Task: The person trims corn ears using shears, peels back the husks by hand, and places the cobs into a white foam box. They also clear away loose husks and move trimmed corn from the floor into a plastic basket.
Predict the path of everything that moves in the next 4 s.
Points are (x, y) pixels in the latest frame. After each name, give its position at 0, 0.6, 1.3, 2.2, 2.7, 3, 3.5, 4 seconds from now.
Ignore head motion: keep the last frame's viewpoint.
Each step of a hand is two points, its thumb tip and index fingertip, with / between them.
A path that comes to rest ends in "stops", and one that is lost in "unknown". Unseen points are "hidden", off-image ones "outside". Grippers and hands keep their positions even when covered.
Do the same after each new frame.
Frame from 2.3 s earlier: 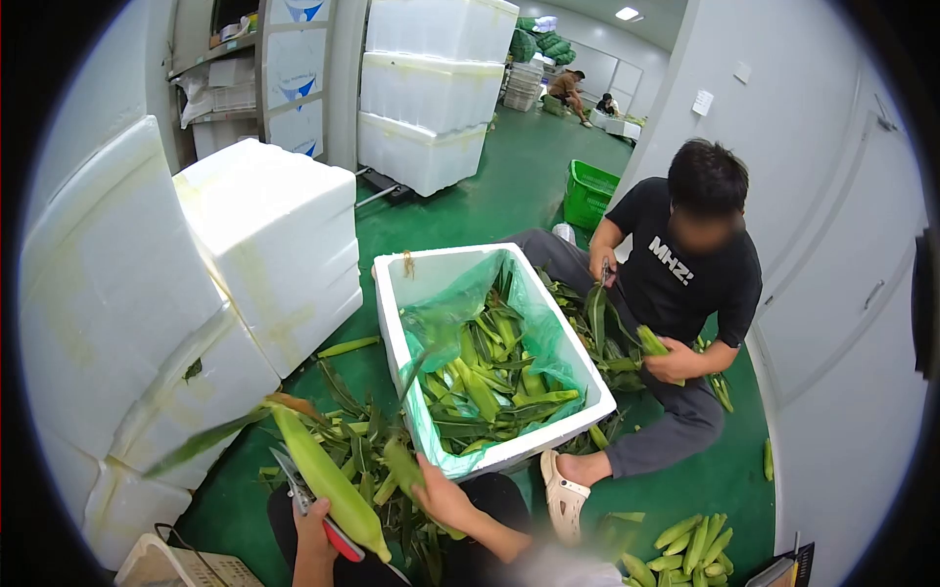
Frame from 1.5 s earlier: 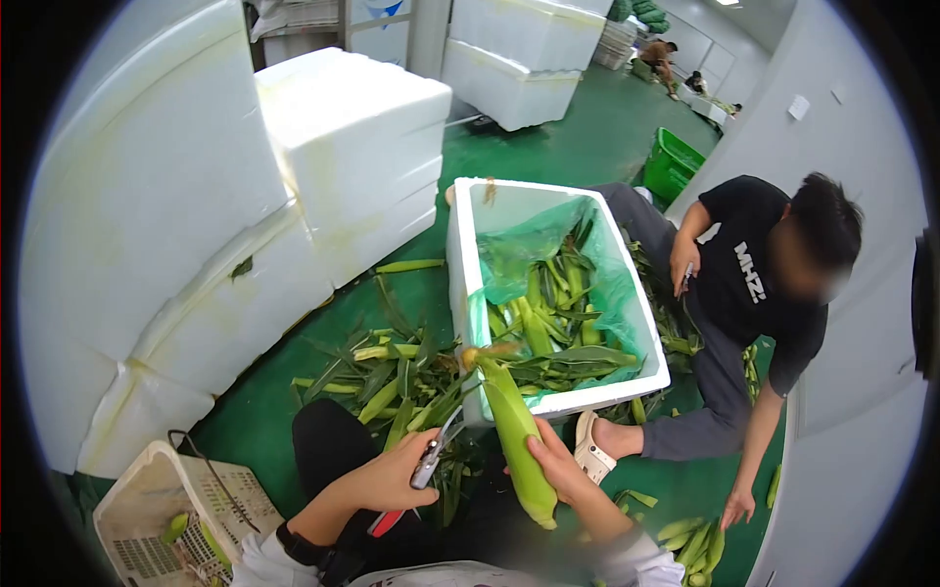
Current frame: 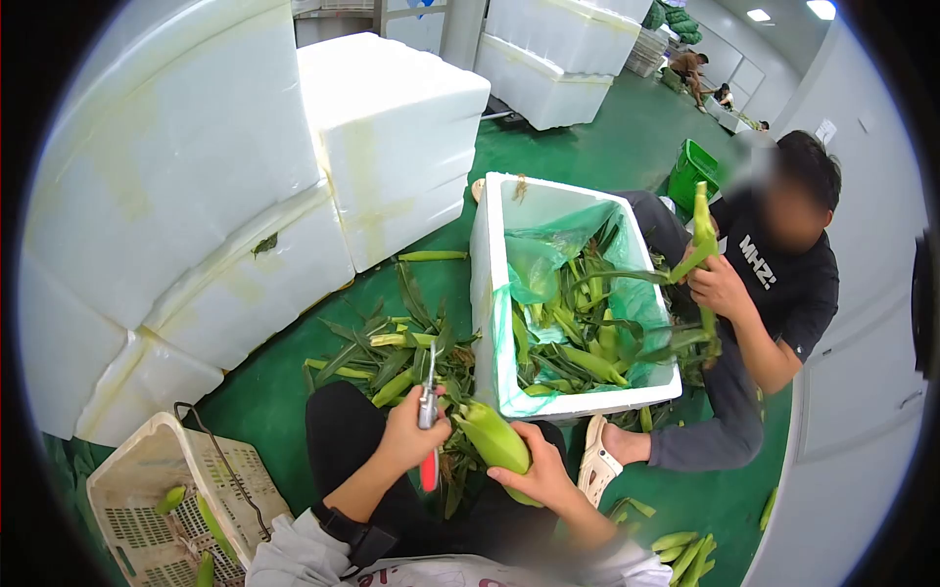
red-handled pruning shears: (427, 411) (469, 455) (487, 478) (570, 494) (606, 502) (600, 538) (529, 428) (418, 351)
green corn ear: (496, 446) (509, 444) (524, 479) (614, 502) (614, 521) (551, 537) (619, 561) (624, 578)
left hand: (446, 422)/(441, 397) (501, 480)/(472, 429) (505, 510)/(498, 460) (589, 520)/(594, 468) (610, 525)/(610, 484) (608, 552)/(606, 533) (546, 444)/(535, 408) (431, 357)/(424, 328)
right hand: (491, 469)/(510, 425) (490, 474)/(523, 417) (531, 474)/(530, 457) (620, 519)/(643, 522) (660, 506)/(643, 498) (583, 526)/(565, 525) (616, 557)/(618, 566) (588, 529)/(593, 534)

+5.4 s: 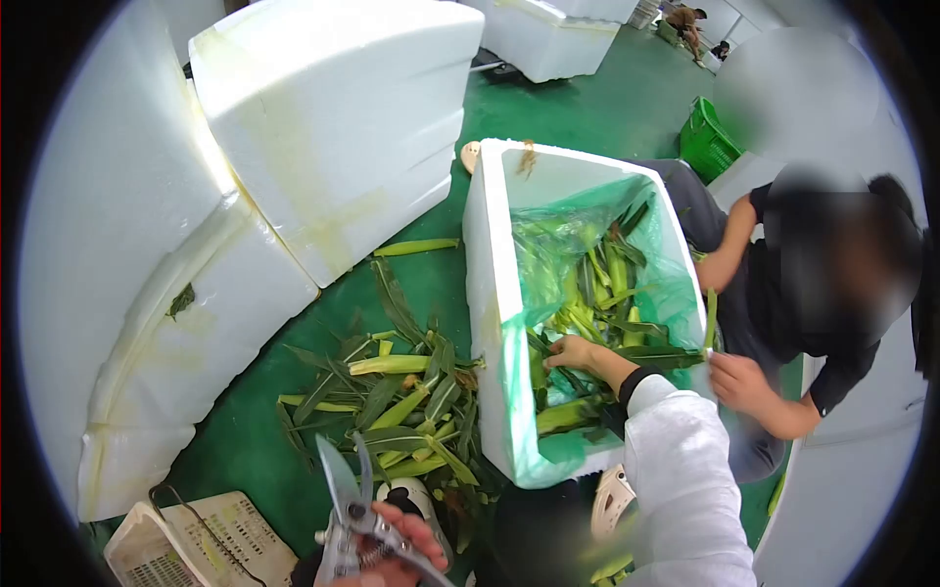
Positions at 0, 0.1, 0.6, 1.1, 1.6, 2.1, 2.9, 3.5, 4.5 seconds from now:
red-handled pruning shears: (357, 521) (378, 531) (312, 538) (505, 580) outside (498, 565) (458, 562) (391, 569) (419, 535)
green corn ear: hidden hidden (563, 332) (641, 485) (563, 508) (604, 500) (565, 506) (388, 498) (553, 544)
left hand: (375, 583)/(396, 511) outside/(413, 513) outside/(351, 529) outside/(533, 545) outside (519, 580)/(517, 543) (492, 561)/(452, 551) (437, 574)/(390, 536) (431, 558)/(415, 525)
right hand: (544, 366)/(555, 353) (542, 362)/(548, 351) (523, 365)/(527, 343) (624, 486)/(644, 481) (550, 538)/(549, 468) (596, 504)/(620, 466) (567, 510)/(573, 469) (475, 501)/(483, 473) (555, 570)/(557, 527)

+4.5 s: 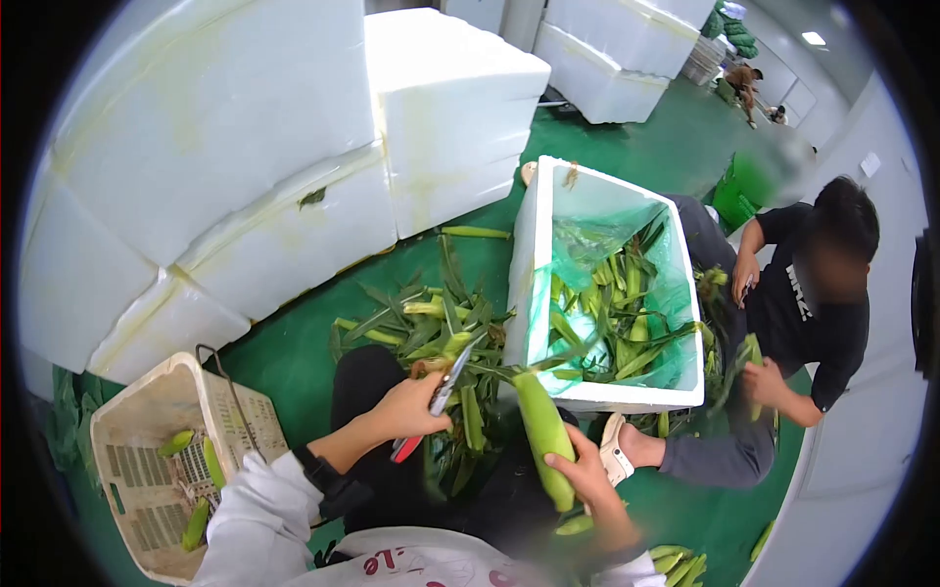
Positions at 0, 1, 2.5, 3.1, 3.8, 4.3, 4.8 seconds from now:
red-handled pruning shears: (441, 396) (510, 451) (615, 517) (560, 429) (428, 290) (448, 301) (434, 350)
green corn ear: (545, 437) (551, 481) (654, 527) outside hidden hidden hidden
green corn ear: hidden hidden hidden hidden hidden (586, 351) (707, 267)
left hand: (444, 419)/(440, 390) (522, 476)/(545, 418) (606, 556)/(628, 507) (571, 462)/(576, 415) (454, 311)/(439, 298) (469, 334)/(464, 302) (459, 363)/(459, 336)
right hand: (544, 462)/(551, 425) (574, 471)/(523, 470) (681, 524)/(680, 531) outside (539, 340)/(538, 336) (550, 321)/(539, 327) (687, 306)/(704, 276)

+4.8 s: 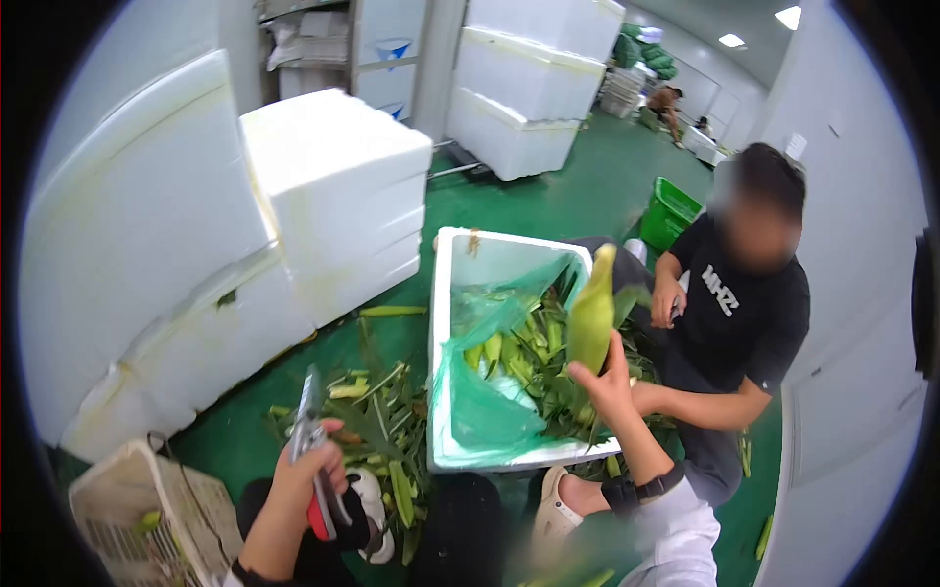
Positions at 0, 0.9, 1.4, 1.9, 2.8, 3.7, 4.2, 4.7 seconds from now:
red-handled pruning shears: (310, 440) (378, 554) (374, 522) (358, 515) (368, 521) (367, 526) (349, 507) (329, 496)
green corn ear: (590, 320) (459, 447) (426, 457) (427, 463) (425, 479) (377, 513) (359, 500) (336, 488)
left hand: (328, 451)/(335, 426) (392, 568)/(392, 530) (395, 534)/(379, 515) (380, 533)/(381, 503) (382, 542)/(373, 495) (396, 545)/(374, 499) (365, 526)/(345, 485) (355, 502)/(350, 465)
right hand: (572, 365)/(591, 329) (465, 433)/(478, 420) (430, 447)/(452, 431) (460, 456)/(427, 449) (438, 480)/(429, 468) (386, 522)/(389, 485) (369, 502)/(400, 503) (349, 541)/(371, 537)

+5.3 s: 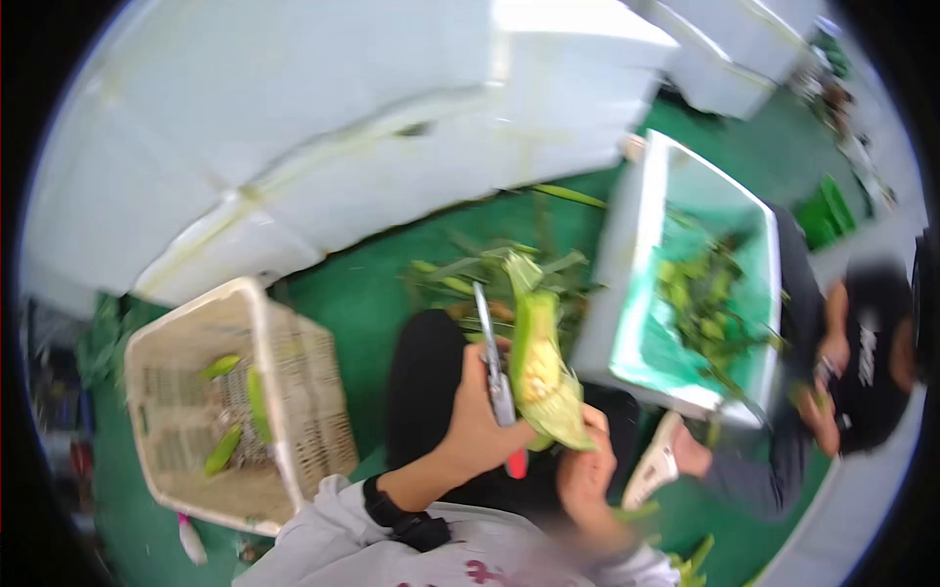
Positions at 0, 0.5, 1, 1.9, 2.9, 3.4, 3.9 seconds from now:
red-handled pruning shears: (499, 393) (220, 428) (328, 364) (505, 212) (630, 407) (543, 404) (576, 435)
green corn ear: (540, 367) (190, 391) (228, 431) stops
green corn ear: hidden hidden hidden hidden (688, 361) (704, 364) (674, 393)
left hand: (544, 411)/(507, 347) (177, 409)/(193, 402) (336, 368)/(329, 321) (530, 225)/(517, 228) (659, 454)/(645, 380) (564, 423)/(550, 396) (591, 441)/(595, 416)
right hand: (579, 444)/(563, 432) (641, 379)/(627, 366) (639, 389)/(650, 369) (632, 259)/(628, 265) (689, 439)/(675, 392) (706, 363)/(702, 343) (659, 395)/(675, 368)

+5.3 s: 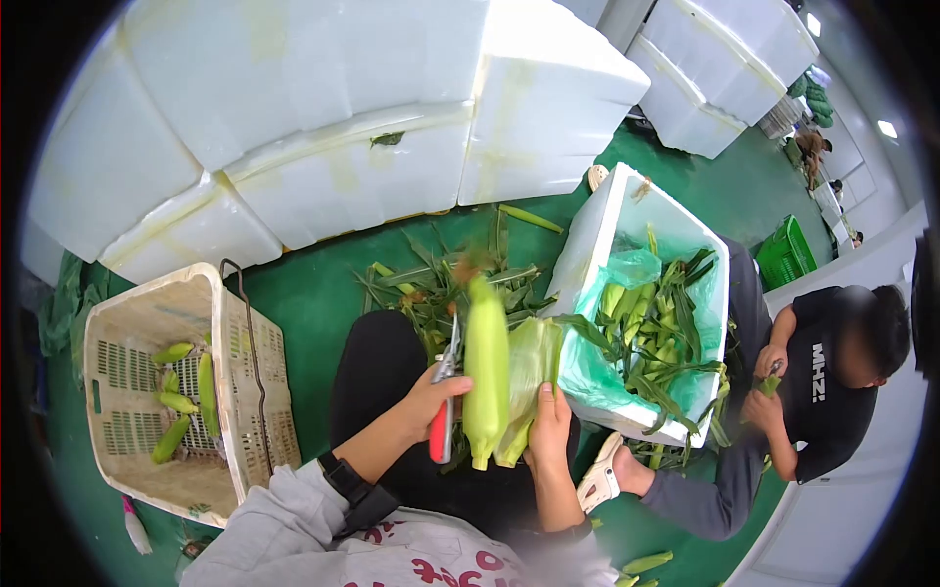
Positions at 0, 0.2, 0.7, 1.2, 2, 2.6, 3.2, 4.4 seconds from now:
red-handled pruning shears: (445, 384) (438, 385) (468, 388) (466, 407) (467, 426) (489, 428) (480, 424) (479, 435)
green corn ear: (486, 370) (473, 366) (500, 370) (538, 431) (536, 429) (527, 442) (525, 428) (530, 436)
loose corn husk: (529, 379) (516, 370) hidden hidden (511, 361) (511, 361) (511, 361) hidden
left hand: (469, 383)/(477, 365) (463, 388)/(470, 362) (486, 411)/(474, 365) (464, 436)/(492, 389) (469, 441)/(474, 413) (506, 455)/(512, 387) (503, 456)/(500, 398) (508, 469)/(513, 398)
right hand: (550, 384)/(533, 381) (529, 379)/(525, 381) (501, 387)/(512, 361) (524, 435)/(546, 399) (529, 453)/(550, 409) (529, 443)/(535, 417) (526, 449)/(571, 439) (524, 471)/(557, 476)

